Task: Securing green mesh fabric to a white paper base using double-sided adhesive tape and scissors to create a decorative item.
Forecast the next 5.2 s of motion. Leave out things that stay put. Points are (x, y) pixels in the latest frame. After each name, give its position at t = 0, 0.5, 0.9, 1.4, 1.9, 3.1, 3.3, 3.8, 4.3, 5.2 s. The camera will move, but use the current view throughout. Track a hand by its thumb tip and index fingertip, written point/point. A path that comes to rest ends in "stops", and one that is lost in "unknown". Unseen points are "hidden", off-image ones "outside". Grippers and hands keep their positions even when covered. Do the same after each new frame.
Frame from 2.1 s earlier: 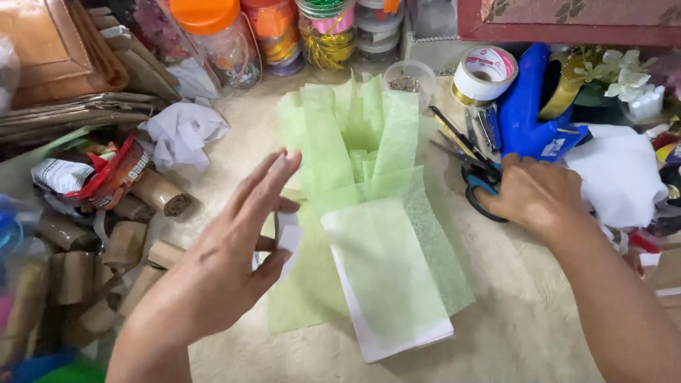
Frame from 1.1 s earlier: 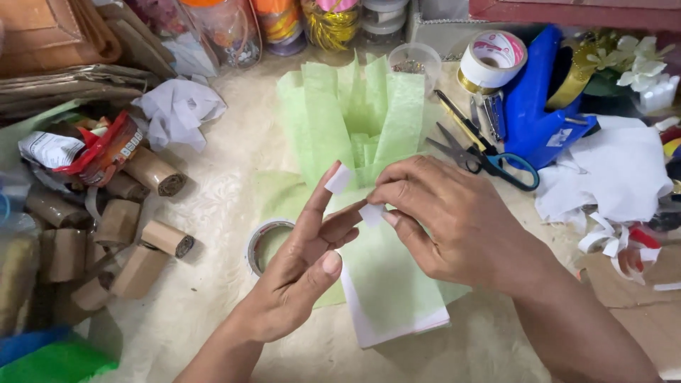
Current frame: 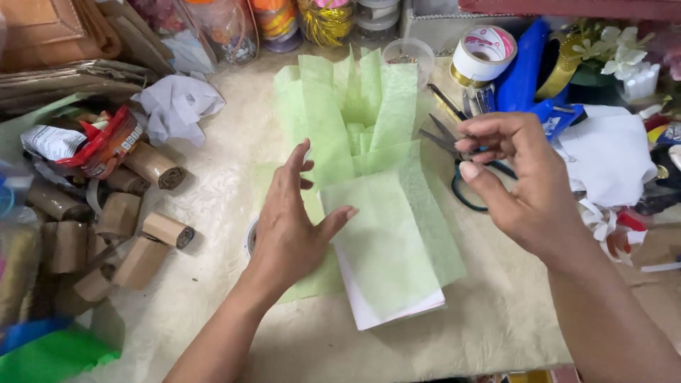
green mesh sheet: (392, 236) (392, 234) (398, 251) (393, 242) (385, 244) (369, 245) (312, 220) (224, 200) (253, 198) (241, 203)
small white tape piece: (466, 155) (436, 161) (424, 159) (438, 109) (452, 140) (441, 156) (437, 164) (417, 204) (411, 202) (425, 180)
small white tape piece: (334, 162) (323, 164) (288, 149) (295, 168) (301, 183) (222, 162) (205, 157) (122, 152) (169, 144) (232, 132)
left hand: (352, 211)/(304, 143) (338, 229)/(322, 156) (326, 216)/(287, 138) (323, 244)/(299, 166) (316, 250)/(296, 175) (307, 252)/(297, 175) (247, 230)/(199, 141) (178, 204)/(110, 145) (282, 242)/(257, 158) (232, 170)/(226, 130)
right hand: (468, 164)/(475, 131) (432, 209)/(443, 169) (441, 222)/(426, 161) (431, 185)/(442, 122) (436, 217)/(456, 147) (441, 232)/(443, 167) (433, 240)/(443, 177) (426, 212)/(422, 205) (421, 203)/(418, 202) (440, 190)/(434, 178)

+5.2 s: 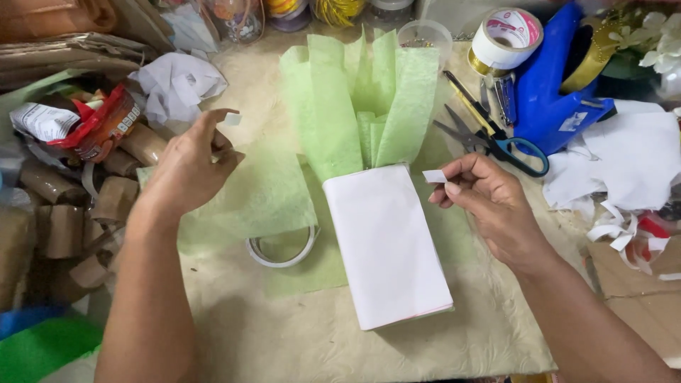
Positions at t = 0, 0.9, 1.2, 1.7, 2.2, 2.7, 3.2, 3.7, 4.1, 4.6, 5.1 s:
green mesh sheet: (239, 197) (390, 257) (401, 246) (341, 240) (334, 254) (346, 255) (349, 254) (354, 257) stops
small white tape piece: (434, 177) (485, 124) (485, 121) (443, 136) (439, 134) (420, 138) (426, 197) (426, 203) (421, 201) (415, 206) (411, 207)
small white tape piece: (232, 118) (404, 169) (400, 157) (346, 81) (320, 136) hidden hidden hidden hidden hidden hidden
left hand: (231, 159)/(225, 116) (382, 201)/(406, 163) (387, 189)/(408, 152) (345, 132)/(358, 74) (300, 163)/(326, 137) (405, 281)/(422, 251) (417, 297)/(424, 249) (421, 300)/(428, 247) stops
right hand: (450, 188)/(444, 175) (488, 161)/(496, 135) (489, 159)/(498, 132) (447, 213)/(447, 145) (424, 218)/(444, 144) (421, 218)/(426, 147) (444, 206)/(436, 198) (439, 202)/(437, 201) (426, 194)/(431, 203) (417, 197)/(420, 204) (414, 198)/(418, 202)

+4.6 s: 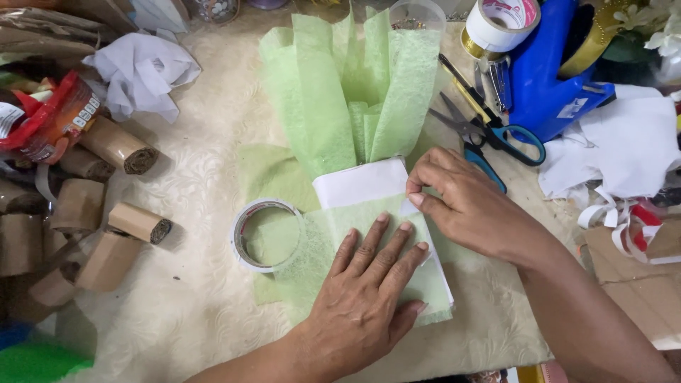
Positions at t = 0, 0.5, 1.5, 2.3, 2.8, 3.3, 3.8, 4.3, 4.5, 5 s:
green mesh sheet: (351, 261) (352, 260) (352, 258) (352, 258) (346, 248) (342, 241) stops
small white tape piece: (411, 205) (406, 206) (389, 179) stops
small white tape piece: hidden hidden hidden (404, 225) (422, 221) (431, 274) (424, 274) stops
left hand: (421, 303)/(423, 247) (419, 304)/(423, 248) (419, 304)/(416, 250) (404, 280)/(400, 216) (407, 280)/(395, 229) (405, 280)/(397, 221) (404, 281)/(398, 221) (401, 285)/(416, 277) stops
right hand: (413, 195)/(415, 201) (409, 195)/(413, 199) (417, 192)/(424, 204) (406, 228)/(402, 216) (432, 223)/(431, 223) (442, 269)/(453, 282) (435, 268)/(446, 281) (439, 271)/(442, 279) (442, 264)/(448, 280) (434, 263)/(454, 276)

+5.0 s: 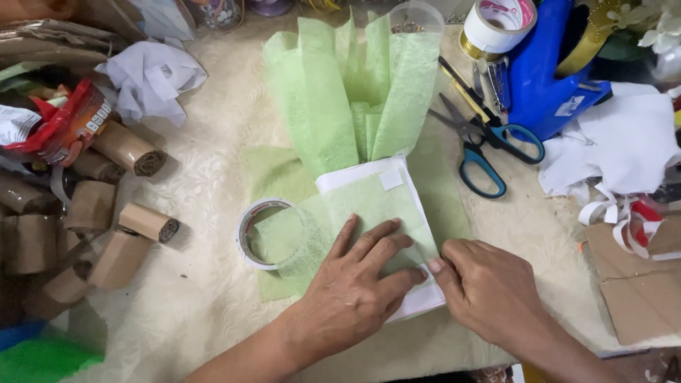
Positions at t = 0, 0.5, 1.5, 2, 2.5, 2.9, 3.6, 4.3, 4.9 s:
teal-handled scissors: (480, 135) (480, 135) (480, 135) (480, 135) (480, 135) (480, 135) (477, 136) (541, 185) (532, 192)
double-sided tape roll: (271, 234) (271, 234) (261, 234) (283, 242) (401, 232) (417, 230) (415, 213) (403, 216) (403, 207)
green mesh sheet: (345, 240) (351, 243) (356, 221) stops
small white tape piece: (424, 272) (384, 238) (297, 162) stops
left hand: (404, 285)/(417, 276) (408, 265)/(442, 238) (236, 224)/(238, 200) (252, 223)/(251, 210) (376, 222)/(362, 183) (436, 242)/(435, 189) (433, 223)/(440, 172) (418, 218)/(428, 166) (415, 202)/(434, 163)
right hand: (436, 261)/(456, 274) (443, 270)/(437, 269) (417, 192)/(416, 143) (402, 254)/(375, 212) (444, 216)/(441, 215) (447, 193)/(440, 192) (483, 171)/(508, 142) (557, 232)/(569, 192) (559, 238)/(562, 186)

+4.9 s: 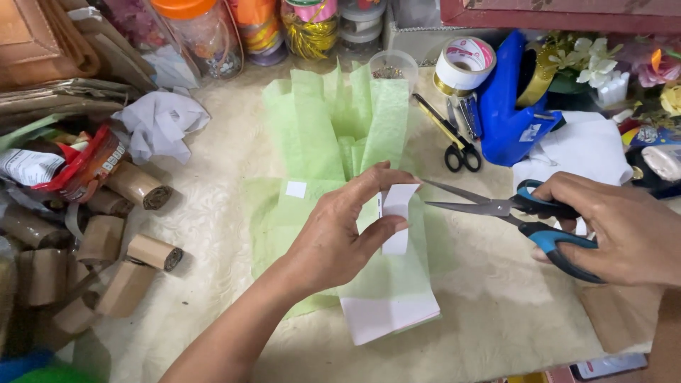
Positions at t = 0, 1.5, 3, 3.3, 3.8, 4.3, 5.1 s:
teal-handled scissors: (509, 210) (492, 210) (507, 191) (513, 197) (509, 223) (483, 225) (489, 229)
double-sided tape roll: (389, 224) (393, 231) (391, 223) (395, 218) (394, 234) stops
small white tape piece: hidden (412, 197) (397, 150) (397, 143) (399, 163) (407, 171) (406, 169)
left hand: (400, 220)/(413, 185) (406, 224)/(425, 188) (401, 216)/(397, 137) (407, 220)/(393, 130) (409, 267)/(398, 145) (402, 273)/(408, 153) (405, 274)/(409, 151)
right hand: (538, 251)/(535, 203) (530, 232)/(523, 213) (532, 236)/(536, 174) (532, 240)/(534, 196) (534, 270)/(530, 229) (525, 249)/(501, 222) (529, 252)/(528, 250)

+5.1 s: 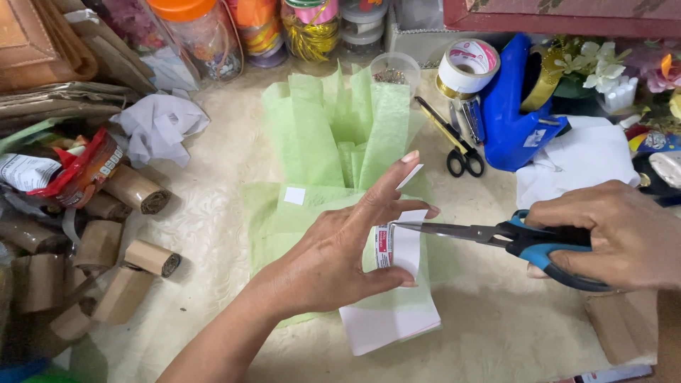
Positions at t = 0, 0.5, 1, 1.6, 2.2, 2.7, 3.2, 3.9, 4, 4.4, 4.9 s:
teal-handled scissors: (494, 235) (482, 228) (534, 179) (482, 199) stops
double-sided tape roll: (396, 248) (394, 243) (384, 233) (237, 230) (244, 235) stops
green mesh sheet: (349, 249) (349, 249) (349, 249) (349, 249) (349, 249) (349, 249) (338, 266) stops
small white tape piece: (410, 176) (392, 161) (363, 138) (183, 145) (314, 196) (348, 175) (384, 265) hidden hidden hidden hidden
small white tape piece: (412, 216) (402, 187) (370, 155) (193, 162) (342, 232) (387, 215) (422, 201) (389, 208) (386, 212) (383, 214) (378, 213)
left hand: (408, 283)/(413, 158) (405, 274)/(392, 141) (389, 254)/(356, 121) (253, 250)/(166, 125) (344, 298)/(306, 186) (376, 257)/(342, 163) (382, 328)/(380, 256) (393, 285)/(392, 248) stops
right hand: (535, 258)/(534, 257) (528, 249)/(512, 199) (534, 227)/(570, 190) (489, 217)/(505, 192) (395, 241)/(380, 200) (404, 232)/(407, 237) (439, 203)/(437, 202) (398, 202)/(402, 209) (392, 204)/(398, 213) (390, 205)/(397, 211) (385, 208)/(392, 208)

